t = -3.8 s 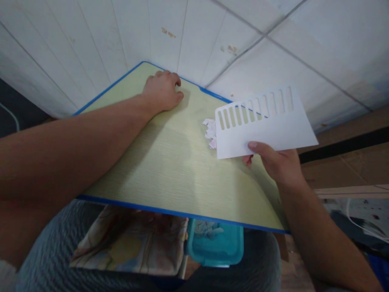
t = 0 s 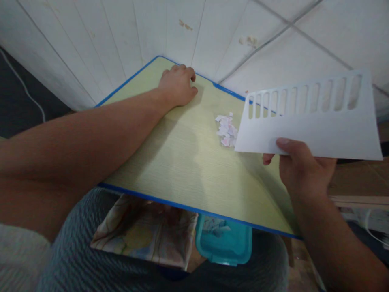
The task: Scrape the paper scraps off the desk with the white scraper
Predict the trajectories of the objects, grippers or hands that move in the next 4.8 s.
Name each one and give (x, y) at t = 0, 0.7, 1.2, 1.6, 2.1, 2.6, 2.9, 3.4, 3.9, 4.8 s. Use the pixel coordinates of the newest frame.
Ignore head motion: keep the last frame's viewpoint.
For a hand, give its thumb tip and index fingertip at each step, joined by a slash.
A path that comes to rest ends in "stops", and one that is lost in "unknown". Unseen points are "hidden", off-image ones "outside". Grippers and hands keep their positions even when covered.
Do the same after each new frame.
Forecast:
white slotted scraper: (307, 121) (294, 123) (256, 142) (253, 150) (258, 151) (246, 154) (261, 146) (244, 159) (258, 141) (274, 119)
right hand: (271, 137)/(273, 148) (267, 138)/(273, 145) (232, 163)/(238, 183) (228, 173)/(231, 197) (233, 174)/(236, 197) (222, 183)/(221, 200) (232, 172)/(238, 198) (223, 186)/(225, 206) unknown

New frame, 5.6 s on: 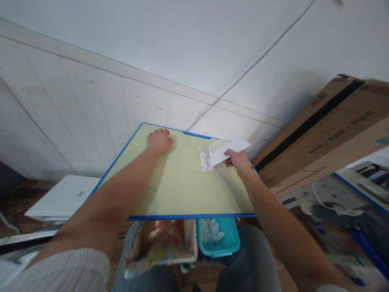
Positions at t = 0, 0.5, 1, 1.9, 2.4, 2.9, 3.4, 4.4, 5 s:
white slotted scraper: (227, 150) (223, 151) (228, 148) (231, 159) (228, 160) (231, 168) (234, 170) (226, 167) (239, 177)
right hand: (222, 154)/(223, 155) (220, 155)/(221, 157) (221, 153)/(221, 158) (222, 163)/(221, 170) (218, 167)/(219, 178) (222, 173)/(223, 184) (224, 175)/(223, 190) (217, 175)/(219, 188) (228, 186)/(228, 201)

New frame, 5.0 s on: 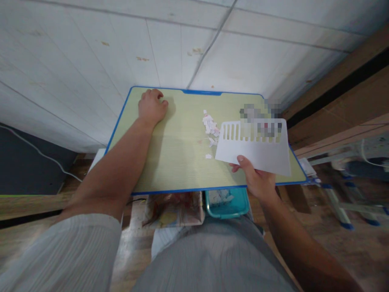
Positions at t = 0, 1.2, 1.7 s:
white slotted scraper: (253, 146) (257, 157) (255, 158)
right hand: (238, 156)/(236, 172) (247, 165)/(252, 171) (246, 167)/(250, 171)

